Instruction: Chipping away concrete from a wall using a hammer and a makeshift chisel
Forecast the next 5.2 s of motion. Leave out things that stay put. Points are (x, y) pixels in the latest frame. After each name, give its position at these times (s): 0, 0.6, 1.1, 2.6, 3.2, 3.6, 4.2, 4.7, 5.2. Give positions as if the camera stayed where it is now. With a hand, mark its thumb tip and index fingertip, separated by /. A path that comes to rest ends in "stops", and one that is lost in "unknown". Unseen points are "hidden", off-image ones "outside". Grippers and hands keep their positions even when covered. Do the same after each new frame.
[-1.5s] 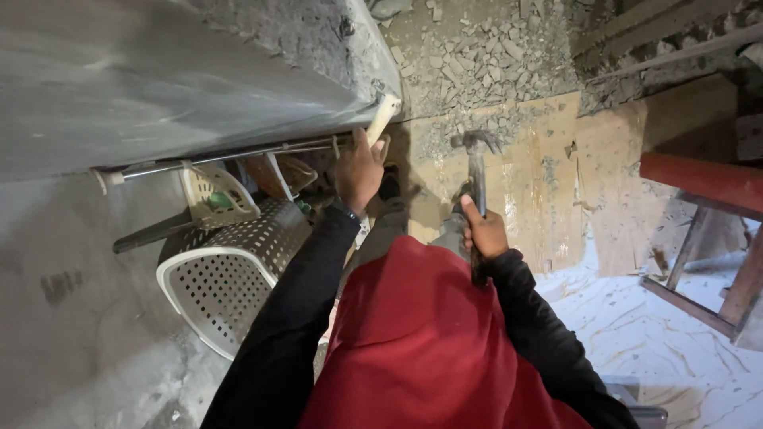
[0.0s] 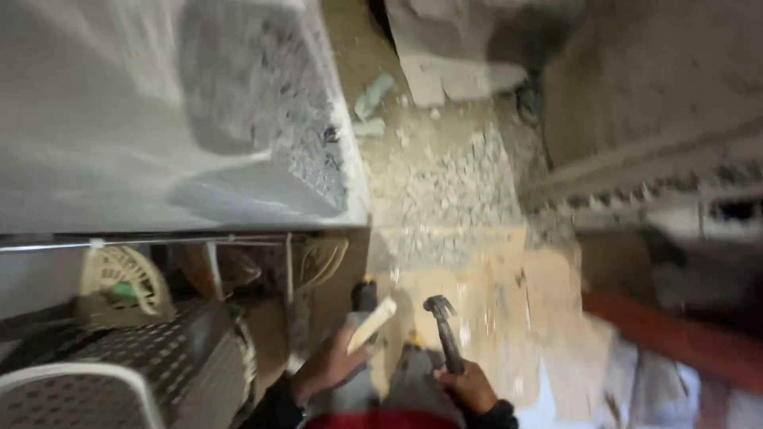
claw hammer with dark handle: (448, 340) (425, 247) (411, 260) (382, 271) (376, 292) (382, 276) (377, 282) (367, 292) (362, 291)
makeshift chisel (pale stick with nail): (371, 325) (344, 213) (320, 212) (322, 225) (317, 226) (320, 220) (334, 237) (314, 228) (312, 232)
left hand: (366, 353)/(370, 337) (344, 230)/(334, 212) (327, 231)/(312, 215) (326, 247)/(320, 235) (322, 246)/(311, 235) (324, 244)/(317, 230) (330, 253)/(329, 244) (316, 244)/(310, 239) (313, 249)/(306, 241)
right hand: (440, 377)/(444, 381) (409, 254)/(409, 268) (407, 276)/(397, 265) (382, 285)/(371, 280) (369, 311)/(365, 293) (353, 279)/(361, 273) (375, 300)/(364, 290) (359, 312)/(355, 296) (356, 312)/(352, 295)

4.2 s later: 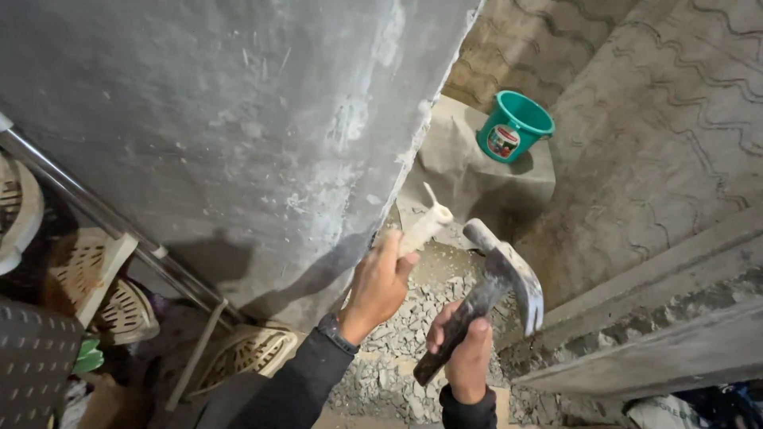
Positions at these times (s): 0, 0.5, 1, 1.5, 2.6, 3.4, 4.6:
claw hammer with dark handle: (479, 300) (465, 313) (456, 311) (452, 309) (461, 301) (457, 286) (454, 258)
makeshift chisel (pale stick with nail): (421, 232) (403, 209) (406, 209) (406, 209) (405, 206) (426, 221) (410, 208)
left hand: (410, 252)/(405, 245) (398, 233)/(388, 227) (399, 234)/(389, 223) (400, 233)/(389, 226) (395, 232)/(390, 223) (409, 241)/(399, 239) (399, 232)/(387, 237)
right hand: (485, 321)/(443, 322) (463, 336)/(428, 329) (457, 336)/(421, 328) (452, 333)/(420, 325) (446, 298)/(436, 287) (464, 299)/(422, 313) (459, 277)/(422, 284)

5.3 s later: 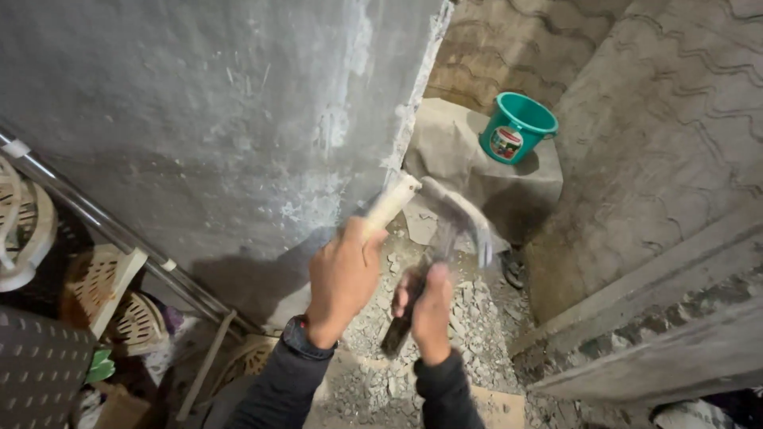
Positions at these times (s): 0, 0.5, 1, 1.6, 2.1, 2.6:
claw hammer with dark handle: (436, 256) (438, 263) (449, 280) (501, 335) (471, 300) (485, 367)
makeshift chisel (pale stick with nail): (387, 207) (391, 212) (394, 212) (392, 210) (395, 213) (400, 220)
left hand: (374, 232)/(361, 239) (382, 236)/(365, 236) (384, 236)/(368, 234) (383, 235)/(366, 233) (384, 240)/(371, 231) (388, 246)/(373, 246)
right hand: (457, 283)/(410, 289) (445, 287)/(409, 295) (471, 298)/(420, 308) (493, 350)/(435, 319) (489, 314)/(434, 315) (484, 392)/(426, 340)

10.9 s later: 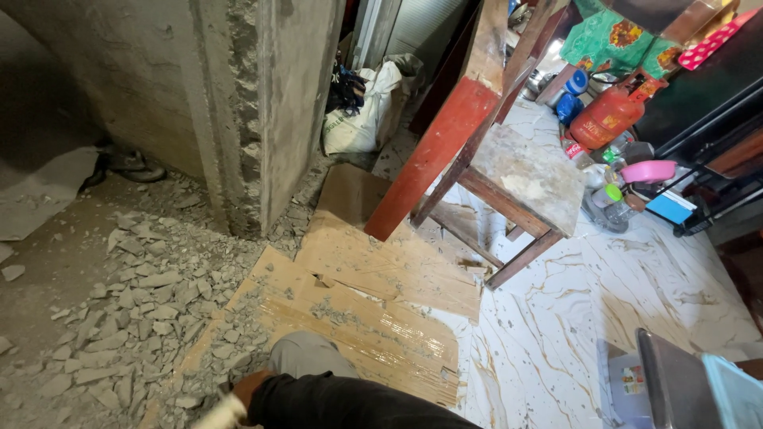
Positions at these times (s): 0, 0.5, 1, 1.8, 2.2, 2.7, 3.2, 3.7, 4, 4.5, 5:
claw hammer with dark handle: hidden hidden (193, 417) (91, 367) (19, 395) outside (29, 375) (62, 370) outside outside outside
makeshift chisel (pale stick with nail): (219, 416) outside outside outside outside outside outside outside outside outside outside
left hand: (248, 406)/(240, 407) outside outside outside outside outside outside outside outside outside outside

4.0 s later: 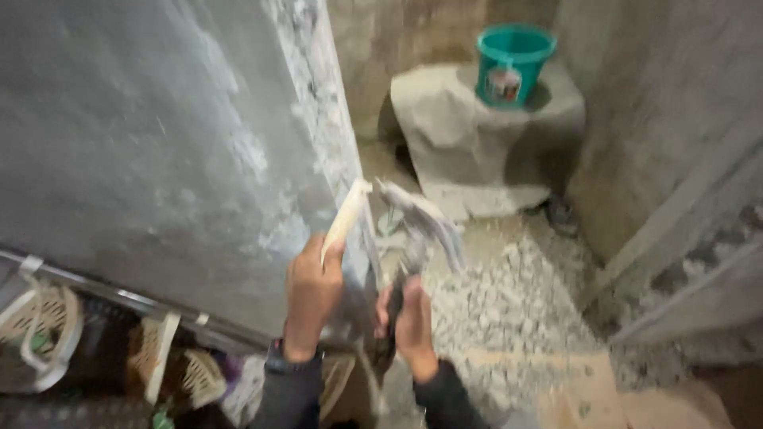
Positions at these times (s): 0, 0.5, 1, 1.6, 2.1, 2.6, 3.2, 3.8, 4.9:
claw hammer with dark handle: (403, 268) (404, 272) (421, 286) (401, 269) (405, 276) (416, 274) (445, 300) (469, 315) (380, 248)
makeshift chisel (pale stick with nail): (346, 217) (354, 215) (353, 212) (342, 213) (341, 219) (339, 212) (379, 203) (353, 205) (343, 209)
left hand: (337, 244)/(333, 249) (344, 242)/(360, 252) (347, 240)/(342, 244) (334, 242)/(332, 244) (335, 236)/(328, 241) (334, 235)/(331, 238) (364, 233)/(372, 239) (336, 230)/(339, 230) (332, 226)/(332, 243)
right hand: (421, 284)/(385, 306) (411, 280)/(390, 309) (431, 296)/(397, 322) (415, 284)/(383, 302) (420, 287)/(389, 304) (428, 282)/(396, 302) (459, 305)/(424, 330) (427, 304)/(412, 307) (391, 273)/(370, 303)

